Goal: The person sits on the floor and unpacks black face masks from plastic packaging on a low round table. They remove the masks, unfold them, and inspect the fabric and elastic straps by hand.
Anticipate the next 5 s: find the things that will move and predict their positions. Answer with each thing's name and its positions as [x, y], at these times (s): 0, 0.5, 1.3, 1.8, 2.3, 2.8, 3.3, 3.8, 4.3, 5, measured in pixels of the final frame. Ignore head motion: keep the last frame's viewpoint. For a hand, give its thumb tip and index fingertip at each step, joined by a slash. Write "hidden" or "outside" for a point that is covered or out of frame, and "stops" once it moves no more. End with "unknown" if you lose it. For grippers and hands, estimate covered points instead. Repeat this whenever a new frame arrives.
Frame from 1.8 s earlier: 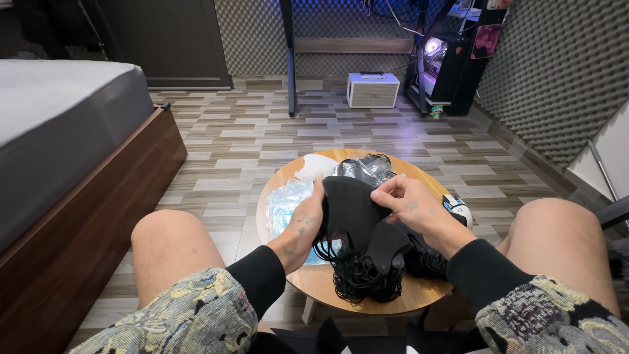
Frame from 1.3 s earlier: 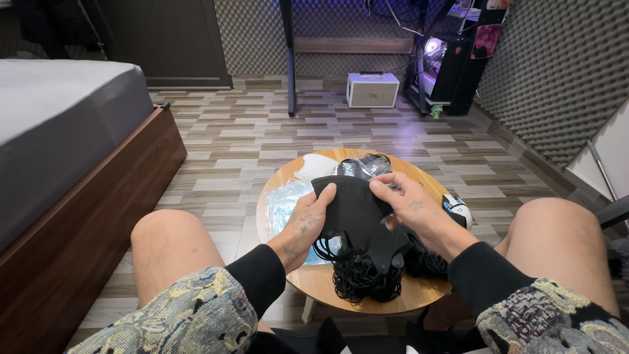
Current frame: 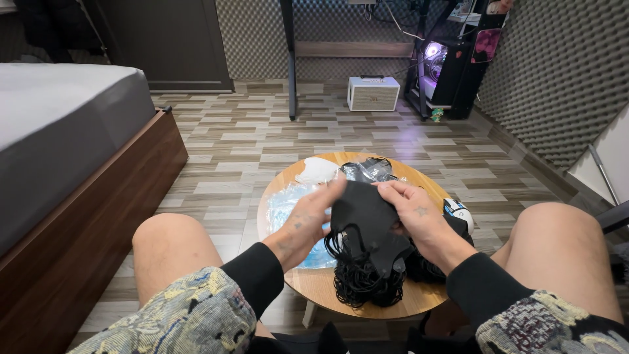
stack of black face masks: [362, 212] [342, 212] [341, 209] [331, 204] [324, 201] [337, 206] [348, 207] [355, 209] [353, 211] [338, 207]
black face mask: hidden [378, 243] [385, 233] [386, 186] [385, 188] [349, 201] [354, 209] hidden hidden hidden
left hand: [349, 176]/[355, 185] [335, 199]/[338, 209] [334, 197]/[337, 208] [324, 192]/[325, 203] [315, 188]/[313, 196] [348, 187]/[350, 195] [334, 180]/[347, 196] [324, 171]/[336, 173] [354, 191]/[354, 212] [333, 189]/[337, 208]
right hand: [379, 186]/[369, 186] [384, 230]/[390, 223] [398, 222]/[398, 219] [409, 175]/[404, 171] [402, 168]/[396, 164] [366, 186]/[372, 185] [368, 185]/[364, 181] [369, 189]/[358, 186] [371, 184]/[362, 184] [387, 244]/[393, 228]

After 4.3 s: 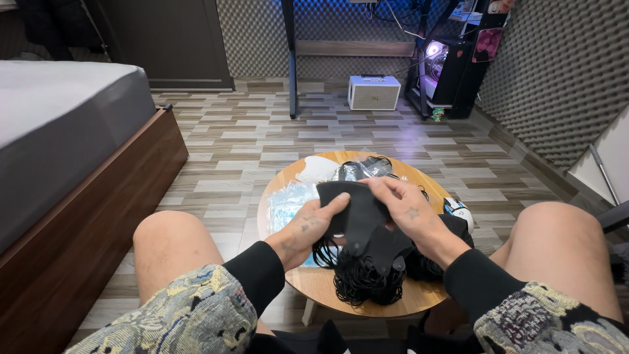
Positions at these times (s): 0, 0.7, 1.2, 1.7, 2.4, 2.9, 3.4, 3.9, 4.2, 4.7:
stack of black face masks: [354, 208] [338, 204] [339, 205] [332, 201] [336, 208] [348, 208] [360, 212] [360, 212] [358, 212] [346, 201]
black face mask: [381, 242] [381, 242] [381, 231] [402, 198] [355, 214] [356, 204] hidden hidden hidden hidden
left hand: [355, 188]/[355, 209] [334, 186]/[338, 205] [333, 186]/[337, 204] [325, 183]/[329, 201] [338, 190]/[344, 210] [342, 178]/[351, 205] [324, 172]/[336, 174] [332, 170]/[342, 179] [329, 166]/[340, 178] [344, 191]/[340, 199]
right hand: [372, 181]/[363, 182] [387, 241]/[393, 226] [400, 217]/[403, 215] [427, 190]/[422, 188] [372, 194]/[378, 195] [368, 190]/[377, 194] [380, 188]/[370, 197] [369, 189]/[359, 199] [369, 192]/[360, 199] [380, 184]/[379, 192]

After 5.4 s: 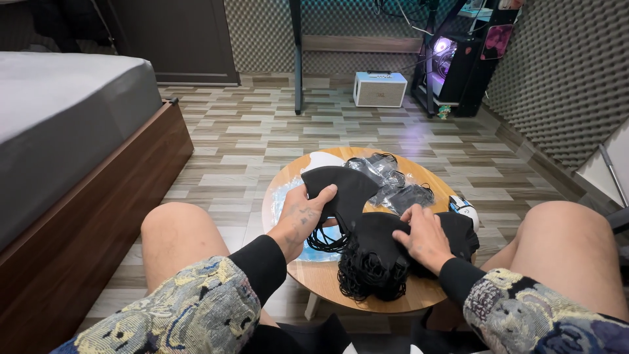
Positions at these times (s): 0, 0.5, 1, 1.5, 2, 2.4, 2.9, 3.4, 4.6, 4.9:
stack of black face masks: [341, 192] [339, 195] [322, 190] [344, 199] [356, 198] [362, 201] [364, 202] [365, 206] [352, 202] [350, 202]
black face mask: [379, 235] [386, 225] [381, 198] [359, 199] [364, 196] hidden hidden hidden hidden hidden
left hand: [337, 184]/[334, 191] [335, 187]/[333, 192] [318, 182]/[312, 186] [351, 194]/[350, 195] [344, 160]/[367, 186] [349, 173]/[358, 186] [339, 163]/[346, 164] [366, 187]/[366, 200] [344, 188]/[344, 200] [342, 189]/[341, 201]
right hand: [394, 235]/[404, 222] [401, 211]/[400, 209] [397, 184]/[395, 184] [372, 183]/[373, 178] [381, 176]/[387, 177] [379, 176]/[373, 181] [377, 185]/[367, 182] [380, 183]/[373, 179] [408, 231]/[413, 222] [412, 222]/[416, 217]

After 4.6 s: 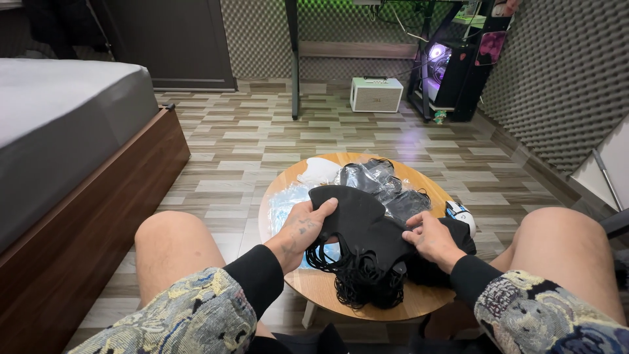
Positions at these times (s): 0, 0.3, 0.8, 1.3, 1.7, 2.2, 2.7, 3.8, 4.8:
stack of black face masks: [348, 210] [346, 210] [338, 205] [326, 199] [328, 201] [332, 205] [346, 204] [359, 204] [345, 199]
black face mask: [386, 239] [389, 233] [394, 203] [399, 189] [354, 201] [352, 196] [355, 201] hidden hidden
left hand: [339, 196]/[340, 208] [337, 197]/[337, 209] [329, 190]/[331, 202] [317, 185]/[318, 195] [326, 183]/[327, 196] [337, 186]/[341, 202] [335, 169]/[351, 194] [330, 164]/[338, 169] [341, 188]/[340, 200]
right hand: [405, 237]/[409, 229] [409, 229]/[412, 224] [416, 204]/[418, 200] [420, 183]/[421, 176] [378, 186]/[378, 185] [377, 180]/[379, 181] [373, 186]/[380, 183] [377, 186]/[368, 189] [386, 216]/[392, 215]

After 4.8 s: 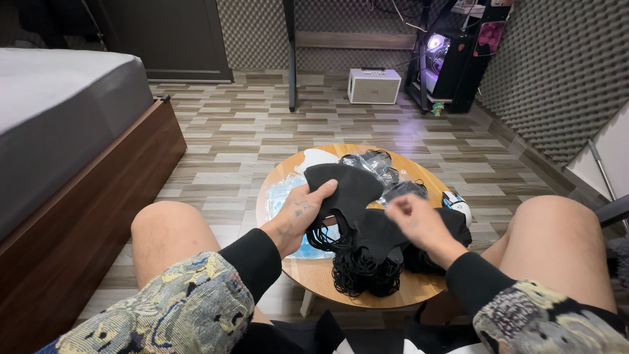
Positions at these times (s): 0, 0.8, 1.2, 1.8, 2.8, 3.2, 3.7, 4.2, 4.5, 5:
stack of black face masks: [345, 190] [344, 190] [344, 191] [335, 190] [336, 190] [340, 189] [354, 199] [359, 198] [360, 196] [357, 201]
black face mask: [379, 231] [379, 231] [380, 233] [383, 209] [354, 187] [357, 188] hidden hidden hidden hidden
left hand: [341, 179]/[339, 191] [339, 180]/[338, 189] [340, 181]/[339, 190] [332, 179]/[330, 189] [344, 174]/[345, 188] [327, 143]/[353, 181] [348, 175]/[349, 185] [333, 161]/[339, 161] [330, 155]/[341, 160] [355, 192]/[354, 199]
right hand: [386, 207]/[391, 206] [392, 239]/[402, 225] [395, 234]/[402, 229] [407, 202]/[408, 195] [375, 174]/[381, 178] [374, 176]/[380, 180] [370, 174]/[366, 179] [375, 178]/[369, 180] [376, 175]/[370, 177] [379, 174]/[368, 192]

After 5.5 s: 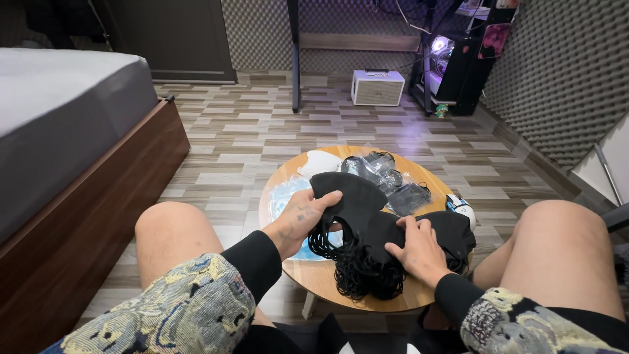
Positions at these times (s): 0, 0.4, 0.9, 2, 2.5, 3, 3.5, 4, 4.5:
stack of black face masks: [351, 198] [350, 198] [349, 197] [329, 187] [332, 190] [351, 198] [366, 189] [361, 191] [364, 200]
black face mask: [380, 234] [380, 234] [389, 228] [402, 184] [356, 198] [360, 197] hidden hidden hidden
left hand: [344, 189]/[342, 196] [345, 190]/[343, 196] [343, 190]/[341, 195] [323, 181]/[321, 186] [343, 183]/[339, 188] [331, 155]/[345, 176] [346, 155]/[342, 154] [335, 152]/[343, 152] [359, 175]/[345, 174]
right hand: [388, 245]/[400, 226] [391, 241]/[405, 220] [403, 222]/[406, 224] [432, 184]/[426, 180] [385, 184]/[388, 179] [377, 186]/[389, 185] [383, 172]/[378, 168] [374, 176]/[370, 179] [375, 177]/[374, 172]

